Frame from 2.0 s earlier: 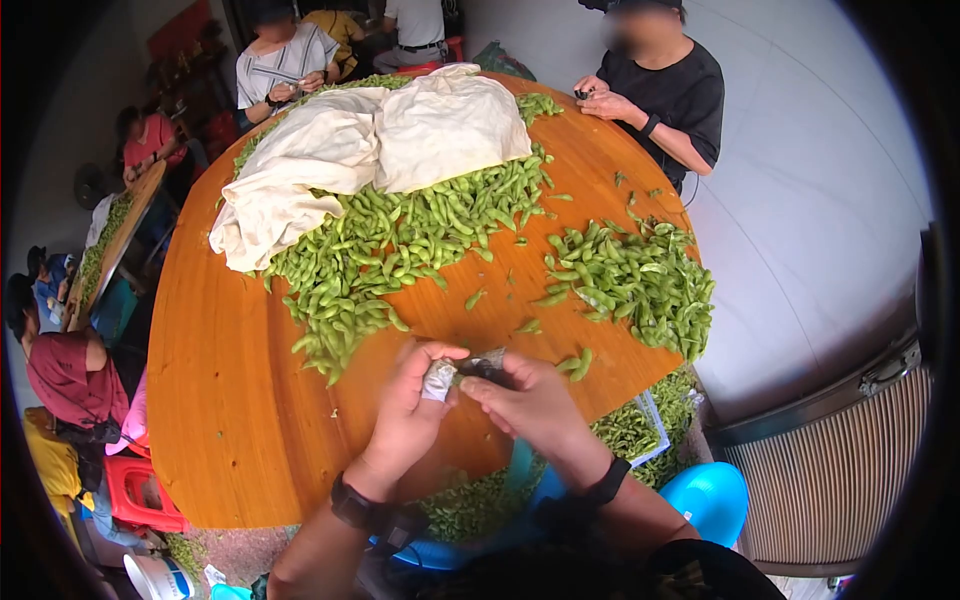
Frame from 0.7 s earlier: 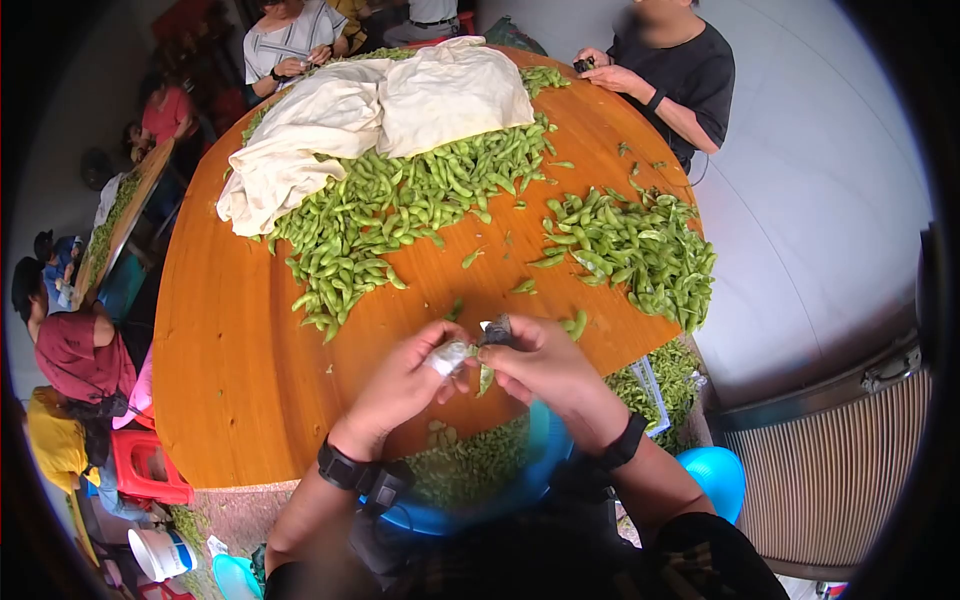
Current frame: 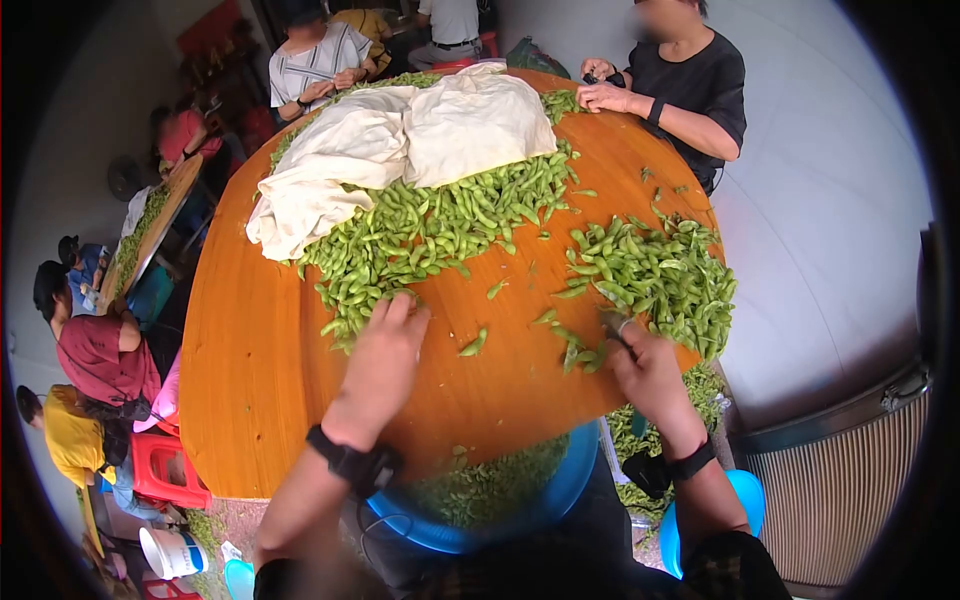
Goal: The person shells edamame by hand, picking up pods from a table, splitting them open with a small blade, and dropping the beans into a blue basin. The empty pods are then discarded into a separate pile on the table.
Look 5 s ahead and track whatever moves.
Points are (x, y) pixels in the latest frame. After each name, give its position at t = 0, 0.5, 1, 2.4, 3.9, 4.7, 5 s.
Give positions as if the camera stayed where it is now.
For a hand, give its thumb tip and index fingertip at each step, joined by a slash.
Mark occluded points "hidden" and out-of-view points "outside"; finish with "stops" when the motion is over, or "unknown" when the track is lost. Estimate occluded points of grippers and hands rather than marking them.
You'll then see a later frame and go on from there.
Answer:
small blade with teal handle: (627, 348) (545, 383) (536, 384) (532, 392) (550, 384) (539, 383) (536, 381)
green edamame pod: (399, 298) (497, 347) (493, 351) (484, 364) (510, 354) stops
left hand: (408, 340)/(423, 318) (481, 370)/(499, 340) (483, 369)/(498, 342) (472, 370)/(487, 354) (501, 368)/(516, 339) (490, 364)/(504, 344) (487, 368)/(505, 340)
right hand: (612, 346)/(608, 331) (515, 367)/(504, 365) (506, 367)/(496, 367) (503, 384)/(494, 371) (527, 366)/(515, 376) (519, 373)/(505, 365) (516, 363)/(506, 364)

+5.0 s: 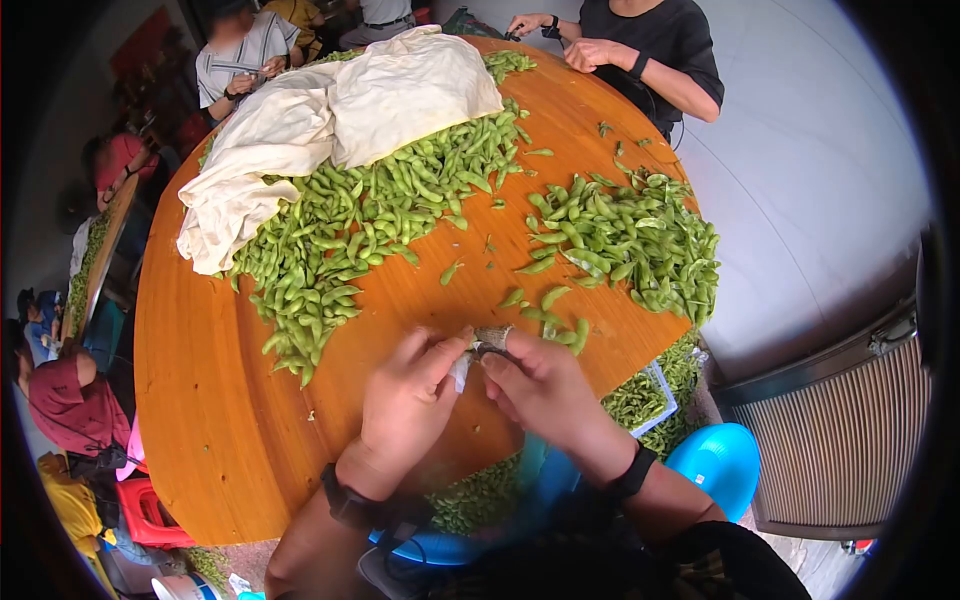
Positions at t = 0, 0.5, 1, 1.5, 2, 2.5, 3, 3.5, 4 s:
small blade with teal handle: (514, 378) (534, 404) (534, 378) (524, 380) (537, 396) (536, 392) (634, 316) (634, 315) (552, 379)
green edamame pod: (471, 343) (457, 354) (463, 342) (462, 348) (470, 346) (476, 363) (595, 284) hidden hidden
green edamame pod: hidden hidden hidden hidden hidden hidden hidden (383, 236) (469, 325)
left hand: (453, 369)/(469, 334) (472, 365)/(472, 340) (458, 363)/(467, 318) (458, 366)/(468, 321) (457, 358)/(471, 329) (461, 372)/(470, 341) (392, 417)/(395, 394) (397, 270)/(409, 254) (459, 358)/(467, 309)
right hand: (487, 361)/(475, 363) (495, 352)/(477, 357) (493, 361)/(484, 367) (484, 369)/(474, 369) (489, 355)/(475, 362) (498, 385)/(487, 385) (614, 304)/(605, 302) (616, 311)/(614, 322) (510, 340)/(495, 350)

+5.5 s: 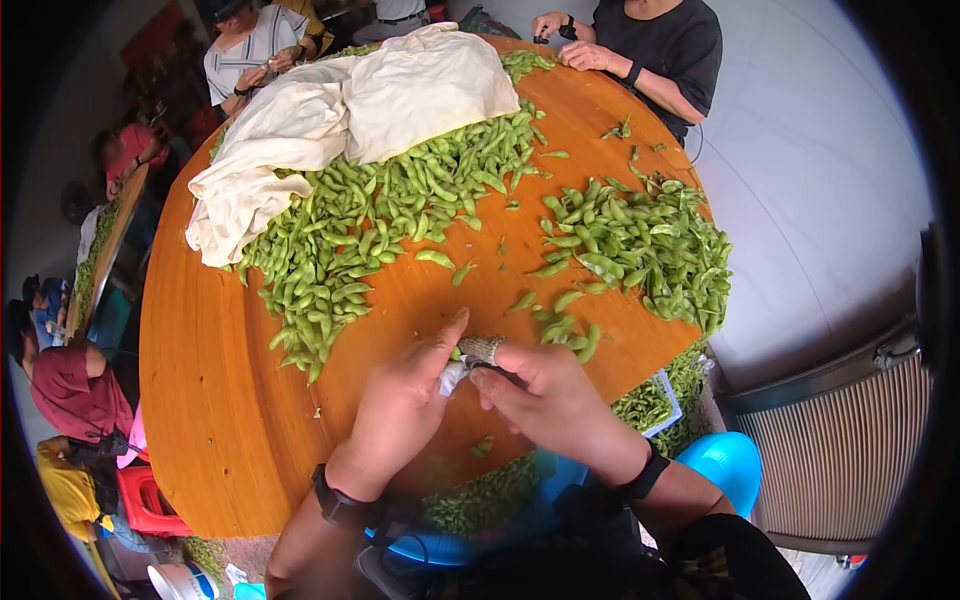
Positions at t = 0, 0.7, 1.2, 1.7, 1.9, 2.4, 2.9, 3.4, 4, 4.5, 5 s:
small blade with teal handle: (522, 390) (538, 399) (550, 365) (540, 402) (540, 412) (531, 387) (578, 358) (510, 385) (623, 343) (572, 381) (554, 389)
green edamame pod: (456, 354) (468, 348) (486, 337) (481, 342) (476, 338) (478, 351) (539, 307) hidden hidden hidden hidden
green edamame pod: hidden hidden hidden hidden hidden hidden hidden hidden (421, 232) (496, 329) (494, 349)
left hand: (452, 378)/(463, 318) (455, 371)/(482, 324) (453, 351)/(462, 317) (461, 373)/(466, 350) (465, 367)/(462, 364) (469, 371)/(461, 361) (434, 343)/(453, 343) (443, 365)/(478, 356) (426, 265)/(441, 245) (467, 364)/(502, 311) (483, 377)/(500, 334)
right hand: (479, 380)/(463, 373) (490, 360)/(475, 361) (518, 351)/(502, 332) (505, 347)/(490, 343) (501, 363)/(483, 357) (491, 372)/(481, 357) (548, 336)/(539, 331) (467, 381)/(484, 371) (606, 339)/(595, 305) (530, 356)/(513, 360) (513, 371)/(503, 378)

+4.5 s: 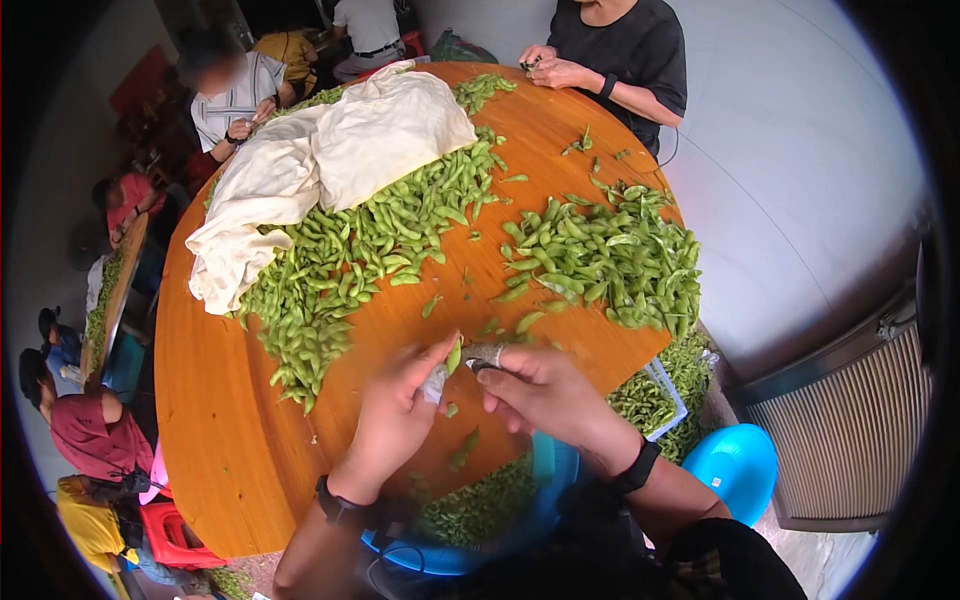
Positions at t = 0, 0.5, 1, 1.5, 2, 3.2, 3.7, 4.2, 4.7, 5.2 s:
small blade with teal handle: (525, 397) (511, 406) (502, 409) (497, 387) (494, 404) (519, 380) (459, 399) (490, 372) (458, 367) (547, 284)
green edamame pod: (453, 355) (454, 373) (452, 375) (444, 355) (452, 389) (470, 363) (442, 388) (470, 339) hidden hidden
green edamame pod: (398, 358) (398, 358) (398, 358) (398, 358) (398, 358) (398, 358) (398, 358) (398, 358) (385, 356) (525, 265)
left hand: (434, 388)/(457, 339) (449, 399)/(458, 359) (432, 386)/(451, 356) (424, 379)/(432, 358) (442, 389)/(443, 387) (422, 377)/(438, 359) (435, 393)/(449, 348) (451, 395)/(459, 353) (366, 380)/(366, 371) (389, 408)/(392, 386)
right hand: (482, 378)/(469, 382) (472, 392)/(464, 399) (469, 374)/(457, 384) (468, 376)/(455, 369) (467, 406)/(467, 400) (478, 390)/(478, 371) (449, 407)/(463, 400) (467, 379)/(479, 377) (406, 378)/(409, 368) (550, 288)/(551, 280)

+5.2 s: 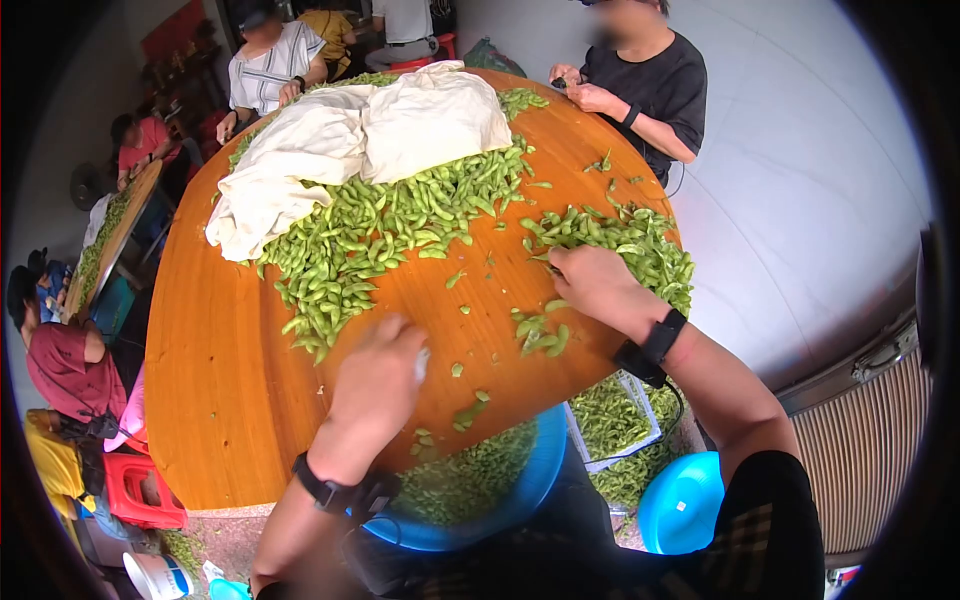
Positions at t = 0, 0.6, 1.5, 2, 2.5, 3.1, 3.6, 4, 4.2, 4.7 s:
small blade with teal handle: (562, 274) (596, 319) (582, 351) (503, 366) (600, 346) (505, 353) (494, 359) (495, 368) (503, 380) (503, 362)
green edamame pod: hidden hidden (347, 273) (469, 341) (476, 358) stops
green edamame pod: hidden hidden hidden hidden (338, 278) (450, 316) stops
left hand: (412, 361)/(418, 340) (461, 439)/(477, 420) (352, 296)/(359, 281) (452, 364)/(464, 334) (349, 311)/(356, 301) (442, 345)/(450, 311) (437, 350)/(445, 306) (436, 346)/(451, 308) (433, 348)/(451, 310) (439, 336)/(446, 306)
right hand: (565, 278)/(566, 273) (558, 330)/(567, 310) (576, 358)/(557, 329) (479, 359)/(462, 358) (582, 318)/(566, 302) (473, 338)/(459, 339) (460, 343)/(450, 350) (463, 335)/(458, 346) (467, 329)/(456, 335) (461, 331)/(453, 335)

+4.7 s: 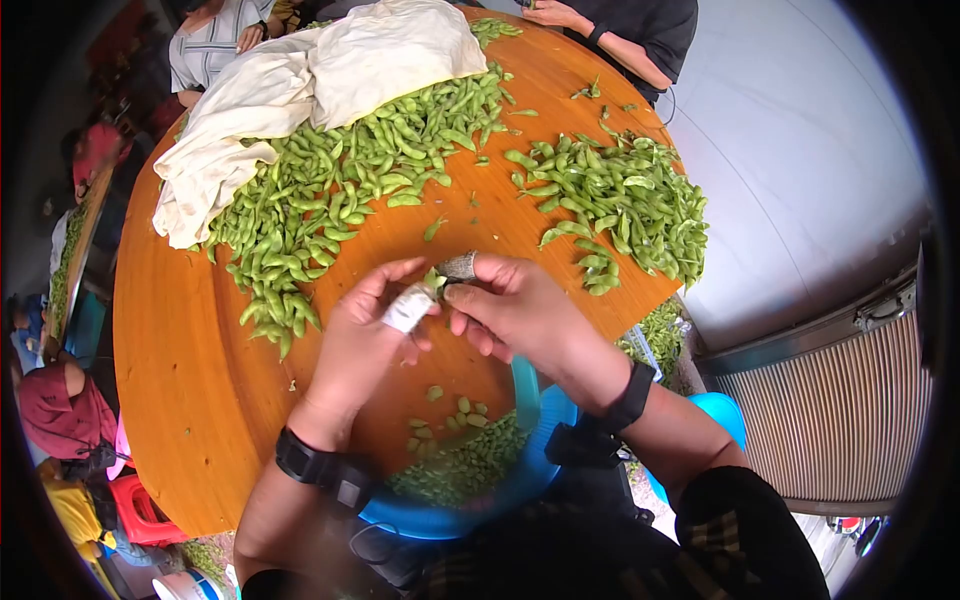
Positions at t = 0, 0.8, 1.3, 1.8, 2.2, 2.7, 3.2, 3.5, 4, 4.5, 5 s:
small blade with teal handle: (507, 330) (467, 340) (576, 297) (539, 322) (521, 349) (545, 360) (518, 345) (507, 348) (503, 342) (511, 336) (508, 344)
green edamame pod: (432, 282) (409, 298) (520, 239) (551, 218) stops
green edamame pod: hidden hidden (424, 289) (455, 289) (458, 303) (455, 291) (434, 300) (439, 306) (444, 308) (436, 298) (439, 307)
left hand: (422, 305)/(427, 265) (399, 307)/(420, 300) (401, 329)/(415, 318) (428, 312)/(446, 284) (433, 337)/(465, 281) (455, 342)/(454, 270) (429, 321)/(441, 269) (423, 334)/(443, 273) (424, 336)/(444, 278) (408, 295)/(431, 275) (437, 328)/(435, 293)
right hand: (450, 295)/(440, 301) (427, 315)/(417, 323) (553, 241)/(535, 241) (503, 314)/(480, 300) (480, 327)/(465, 337) (491, 292)/(473, 296) (478, 326)/(453, 315) (464, 332)/(452, 336) (460, 322)/(449, 325) (473, 301)/(455, 305) (462, 323)/(443, 317)

